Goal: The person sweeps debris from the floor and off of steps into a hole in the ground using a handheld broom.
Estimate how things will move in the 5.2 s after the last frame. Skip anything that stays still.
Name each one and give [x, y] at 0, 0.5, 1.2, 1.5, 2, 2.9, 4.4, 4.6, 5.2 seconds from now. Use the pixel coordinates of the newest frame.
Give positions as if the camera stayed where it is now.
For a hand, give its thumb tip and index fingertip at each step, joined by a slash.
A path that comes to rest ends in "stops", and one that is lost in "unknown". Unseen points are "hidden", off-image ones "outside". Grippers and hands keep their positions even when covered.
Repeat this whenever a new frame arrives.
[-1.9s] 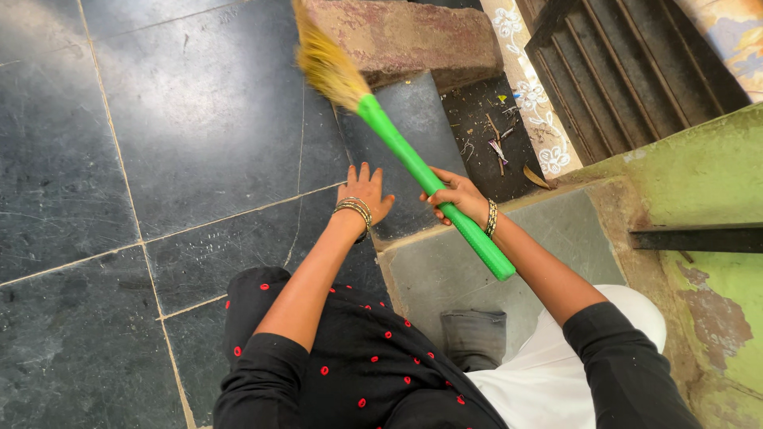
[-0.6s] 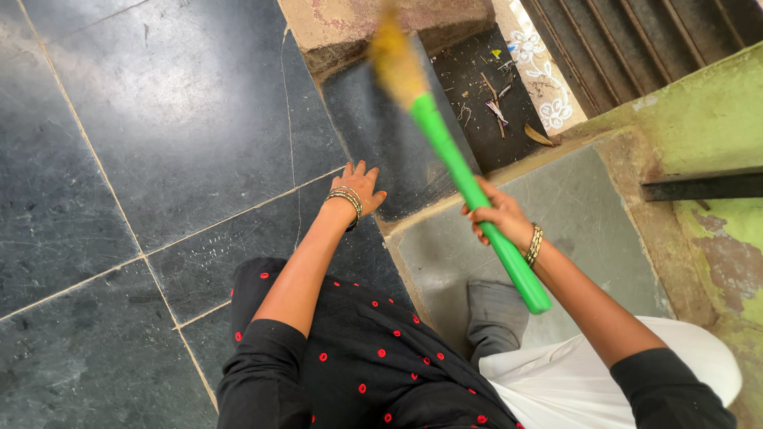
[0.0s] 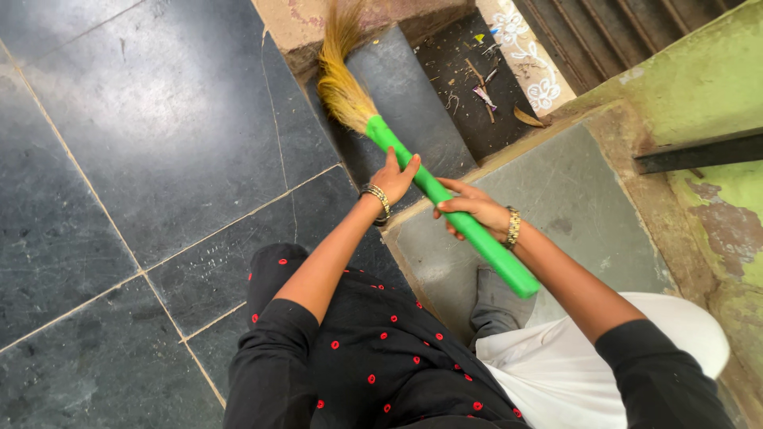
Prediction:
grass broom with green handle: [403, 157] [406, 162] [425, 173] [457, 148] [434, 166] [467, 141] [379, 90] [373, 83] [371, 96]
left hand: [420, 157]/[388, 144] [418, 173]/[418, 174] [395, 159]/[379, 153] [388, 159]/[373, 153] [399, 156]/[380, 150] [405, 155]/[386, 148] [380, 86]/[370, 86] [368, 81]/[360, 80] [375, 80]/[359, 87]
right hand: [442, 206]/[434, 182] [426, 203]/[425, 171] [447, 201]/[435, 181] [464, 176]/[456, 163] [457, 210]/[449, 176] [484, 172]/[482, 149] [390, 139]/[399, 102] [381, 133]/[391, 95] [383, 136]/[380, 107]

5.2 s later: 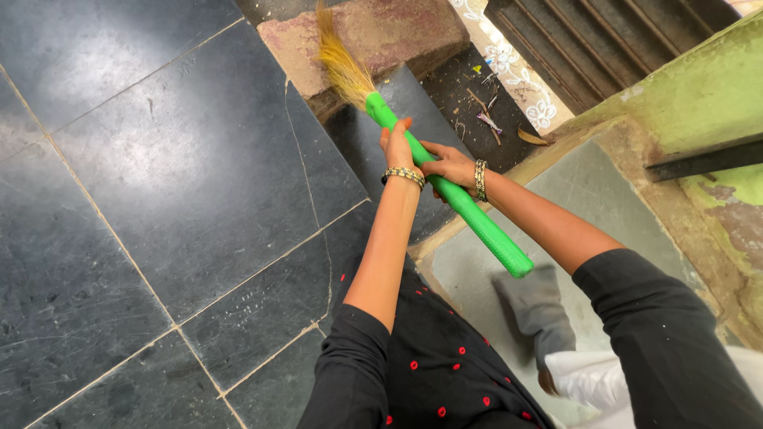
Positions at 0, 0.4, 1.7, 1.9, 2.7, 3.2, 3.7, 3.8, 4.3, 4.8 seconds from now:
grass broom with green handle: [403, 135] [415, 127] [464, 105] [473, 92] [481, 92] [505, 95] [468, 80] [473, 85] [525, 100] [523, 134]
left hand: [407, 120]/[385, 127] [423, 124]/[406, 128] [434, 134]/[402, 135] [440, 133]/[407, 134] [426, 135]/[395, 132] [446, 132]/[416, 127] [440, 134]/[412, 130] [441, 134]/[413, 130] [456, 136]/[428, 130] [474, 137]/[447, 131]
right hand: [422, 172]/[413, 144] [440, 168]/[433, 139] [473, 129]/[475, 121] [475, 130]/[480, 109] [487, 129]/[498, 99] [506, 115]/[508, 108] [478, 116]/[485, 81] [485, 117]/[488, 91] [538, 140]/[537, 110] [568, 173]/[546, 149]

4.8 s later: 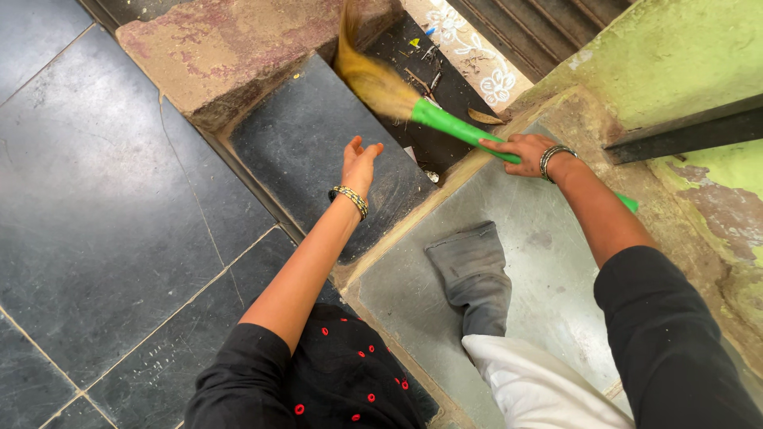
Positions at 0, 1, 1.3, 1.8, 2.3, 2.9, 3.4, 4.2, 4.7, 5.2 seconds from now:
grass broom with green handle: [453, 126] [435, 133] [418, 147] [452, 132] [450, 142] [464, 156] [498, 121] [463, 118] [455, 140] [457, 123]
small pile of twigs and paper scraps: [427, 91] [427, 91] [427, 91] [436, 79] [434, 86] [461, 89] [503, 62] [494, 64] stops
dry brown leaf: [484, 117] [484, 117] [484, 117] [484, 117] [484, 117] [484, 117] [497, 106] hidden hidden hidden
left hand: [379, 146]/[355, 137] [399, 152]/[377, 144] [421, 167]/[407, 163] [424, 170]/[417, 167] [423, 170]/[410, 165] [419, 165]/[408, 158] [424, 167]/[412, 160] [413, 166]/[401, 160] [409, 166]/[397, 159] [407, 165]/[395, 158]
right hand: [509, 168]/[480, 142] [447, 180]/[443, 143] [427, 159]/[437, 139] [451, 155]/[454, 125] [453, 166]/[451, 137] [471, 178]/[463, 150] [497, 157]/[504, 123] [459, 157]/[476, 127] [474, 174]/[472, 135] [450, 161]/[471, 125]

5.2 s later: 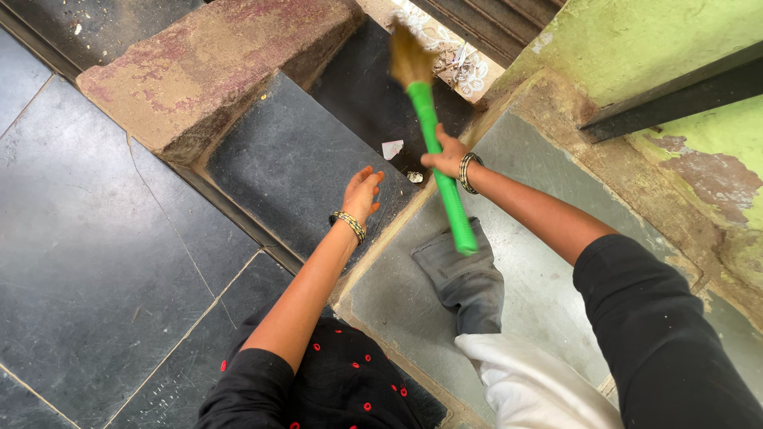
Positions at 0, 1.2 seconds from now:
right hand: [426, 162]/[443, 123] [470, 167]/[475, 156]

